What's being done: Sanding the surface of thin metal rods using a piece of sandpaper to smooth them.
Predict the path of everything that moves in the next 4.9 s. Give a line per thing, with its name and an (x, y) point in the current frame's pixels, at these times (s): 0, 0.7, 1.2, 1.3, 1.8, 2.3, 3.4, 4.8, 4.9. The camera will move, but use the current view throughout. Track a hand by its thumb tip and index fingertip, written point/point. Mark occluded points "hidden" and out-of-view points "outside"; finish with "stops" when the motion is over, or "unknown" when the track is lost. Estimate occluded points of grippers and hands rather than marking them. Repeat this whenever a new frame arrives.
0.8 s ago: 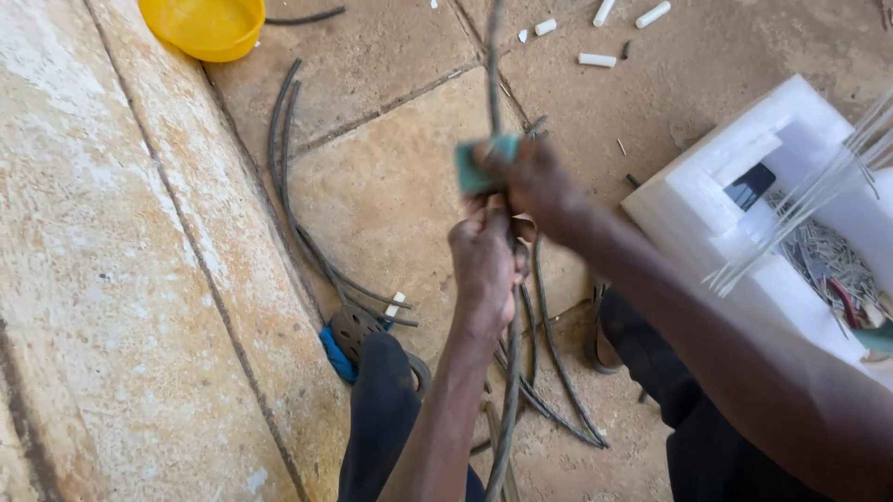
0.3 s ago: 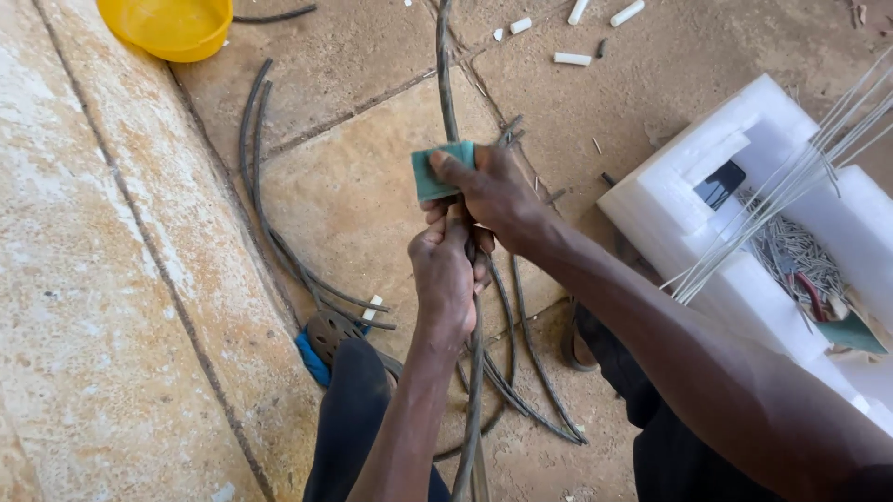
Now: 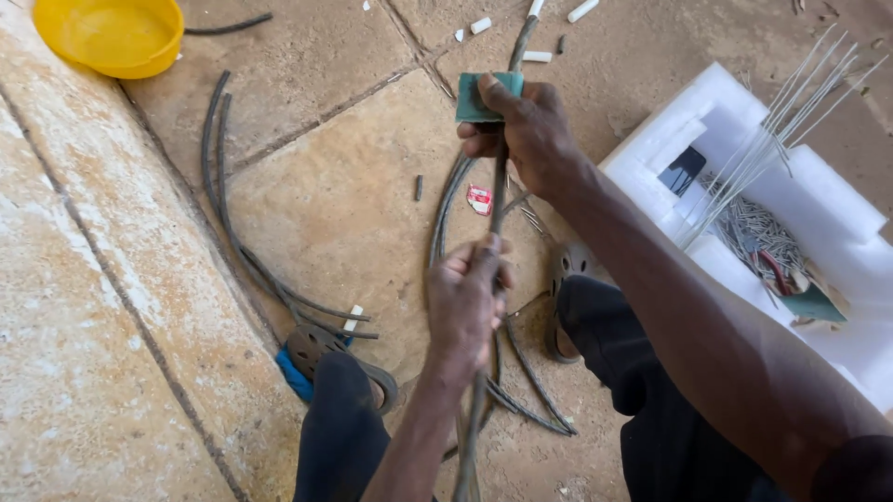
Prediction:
green sandpaper piece: (487, 96) (518, 86) (533, 85) (481, 120) (458, 152) (467, 139) (468, 99) (439, 171) (467, 123)
long dark gray rod: (498, 209) (500, 174) (509, 164) (471, 176) (463, 192) (473, 188) (476, 172) (459, 202) (476, 188)
left hand: (489, 238)/(508, 254) (473, 228)/(490, 236) (472, 228)/(482, 234) (457, 221)/(463, 220) (467, 220)/(463, 218) (460, 236)/(447, 232) (472, 211)/(489, 226) (454, 207)/(478, 218) (471, 212)/(495, 228)
right hand: (478, 81)/(467, 112) (507, 72)/(490, 104) (534, 75)/(515, 88) (484, 103)/(468, 127) (454, 127)/(446, 158) (457, 119)/(449, 153) (470, 87)/(454, 121) (427, 144)/(429, 184) (458, 110)/(452, 145)

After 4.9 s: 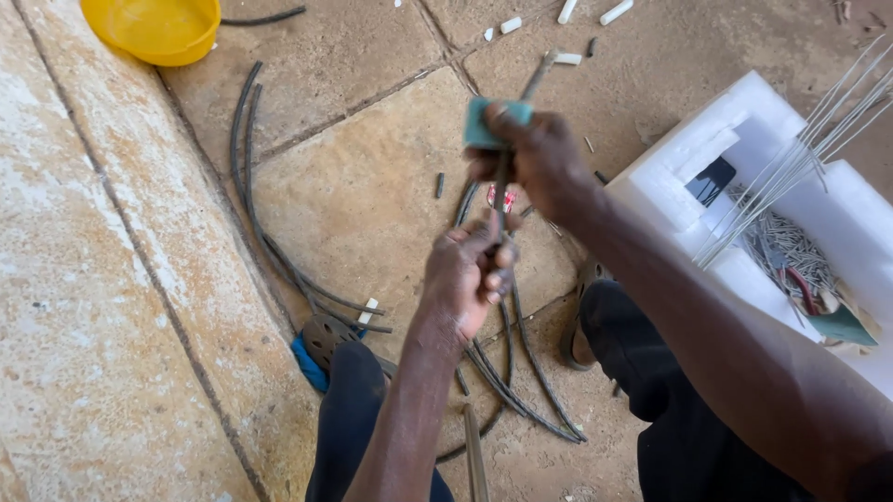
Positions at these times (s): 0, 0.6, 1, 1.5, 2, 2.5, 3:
green sandpaper piece: (495, 123) (408, 309) (406, 382) (407, 367) (404, 371) (432, 216) (553, 80)
long dark gray rod: (501, 188) (405, 270) (329, 200) (272, 173) (250, 176) (419, 159) (534, 171)
left hand: (495, 212)/(518, 228) (359, 200)/(355, 199) (327, 197)/(338, 204) (276, 183)/(316, 210) (257, 192)/(308, 211) (391, 190)/(381, 201) (516, 245)/(538, 259)
right hand: (488, 110)/(479, 144) (396, 310)/(403, 325) (397, 398)/(413, 390) (393, 369)/(402, 373) (396, 374)/(405, 377) (426, 202)/(423, 221) (554, 65)/(532, 84)

